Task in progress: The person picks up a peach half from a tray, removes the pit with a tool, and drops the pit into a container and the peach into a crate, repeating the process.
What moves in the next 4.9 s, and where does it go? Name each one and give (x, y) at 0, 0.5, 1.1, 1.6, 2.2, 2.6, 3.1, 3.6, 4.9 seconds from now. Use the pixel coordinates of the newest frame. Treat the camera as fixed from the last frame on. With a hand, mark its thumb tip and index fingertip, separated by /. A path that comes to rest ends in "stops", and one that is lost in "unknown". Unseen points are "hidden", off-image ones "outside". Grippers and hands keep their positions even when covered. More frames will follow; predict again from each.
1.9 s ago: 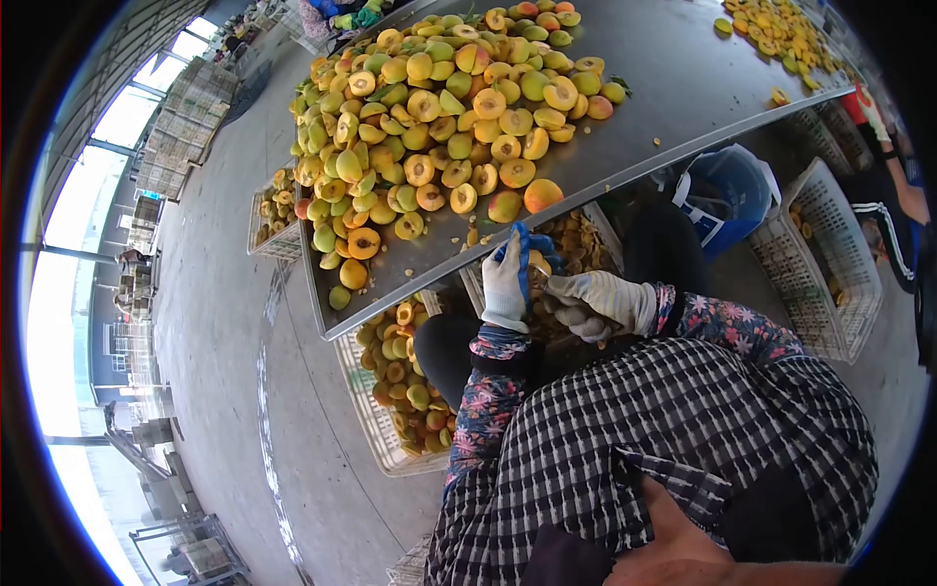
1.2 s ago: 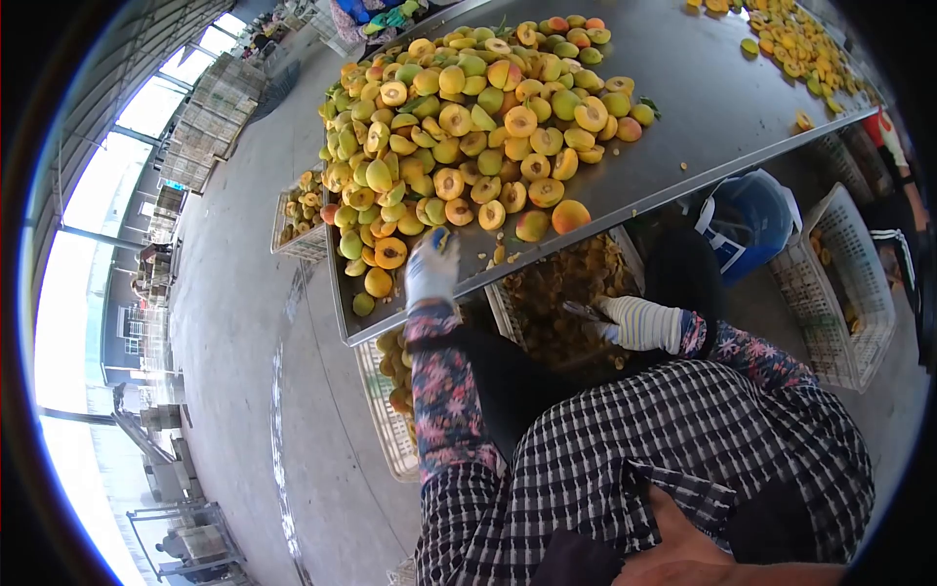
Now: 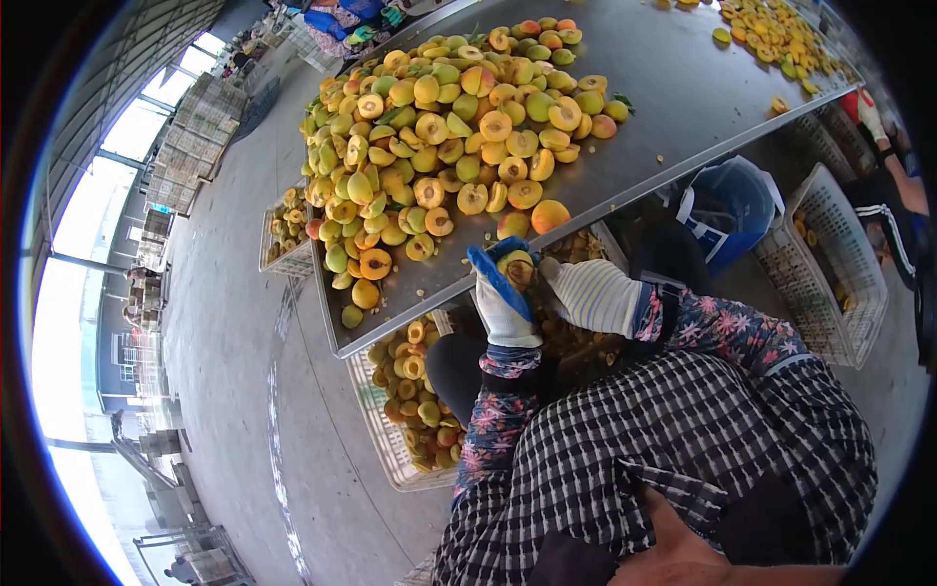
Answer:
metal pitting tool: (539, 272) (542, 280) (550, 298) (578, 309) (584, 290) (535, 260) (544, 284) (568, 287) (539, 269)
yellow-green blushed peach half: (512, 226) (512, 226) (512, 226) (512, 226) (491, 224) (523, 265) (521, 271) hidden hidden
yellow peach half: (496, 196) (496, 196) (496, 196) (496, 196) (496, 196) (496, 196) (496, 196) (496, 196) (516, 258)
left hand: (471, 252)/(512, 242) (476, 254)/(520, 245) (493, 250)/(532, 257) (440, 271)/(422, 265) (475, 212)/(486, 202) (504, 248)/(519, 230) (495, 255)/(512, 242) (395, 307)/(380, 299) (502, 250)/(508, 231)
right hand: (551, 297)/(554, 273) (546, 299)/(541, 298) (560, 291)/(563, 322) (596, 328)/(595, 311) (591, 312)/(586, 295) (554, 285)/(558, 264) (555, 300)/(563, 281) (585, 308)/(593, 289) (547, 286)/(548, 261)

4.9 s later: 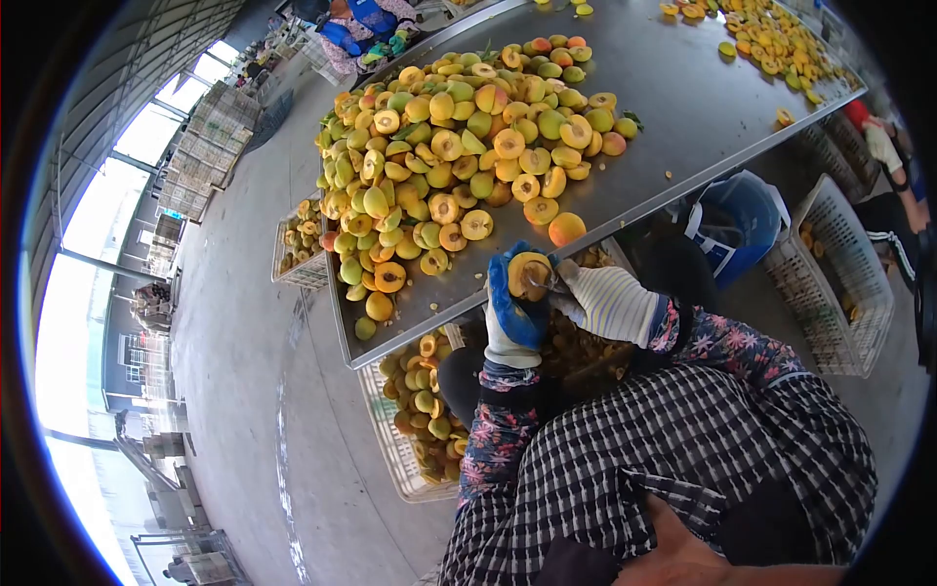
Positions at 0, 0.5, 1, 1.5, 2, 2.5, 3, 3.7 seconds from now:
metal pitting tool: (550, 284) (551, 299) (544, 303) (549, 299) (553, 306) (582, 307) (588, 333) (596, 319)
yellow peach half: (529, 274) (534, 282) (540, 278) (539, 282) (542, 291) (508, 293) (399, 406) hidden
peach pit: hidden hidden hidden hidden (542, 302) (568, 303) (574, 329) (583, 313)
left hand: (514, 266)/(520, 248) (507, 271)/(529, 260) (504, 259)/(535, 255) (494, 258)/(531, 259) (511, 258)/(540, 267) (455, 284)/(496, 264) (386, 400)/(388, 397) (528, 240)/(507, 225)
right hand: (558, 301)/(559, 277) (559, 316)/(555, 299) (548, 319)/(542, 323) (555, 312)/(554, 332) (562, 312)/(567, 341) (588, 316)/(592, 335) (592, 347)/(598, 329) (596, 331)/(587, 319)

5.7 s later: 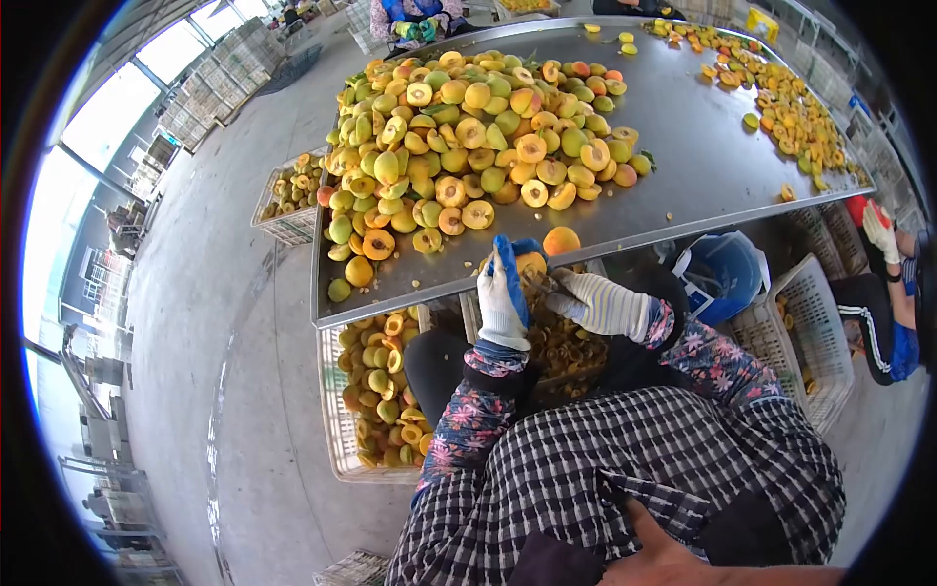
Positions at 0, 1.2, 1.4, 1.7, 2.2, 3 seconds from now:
metal pitting tool: (548, 284) (543, 295) (542, 300) (544, 303) (562, 310) (573, 330)
yellow-orange peach half: (530, 268) (539, 281) (539, 283) (537, 288) hidden hidden
left hand: (492, 241)/(528, 245) (516, 241)/(548, 259) (535, 263)/(540, 238) (519, 253)/(543, 255) (398, 292)/(410, 299) (576, 230)/(569, 223)
right hand: (556, 293)/(544, 278) (547, 302)/(547, 325) (551, 298)/(548, 330) (556, 306)/(550, 339) (569, 321)/(564, 344) (585, 345)/(573, 321)

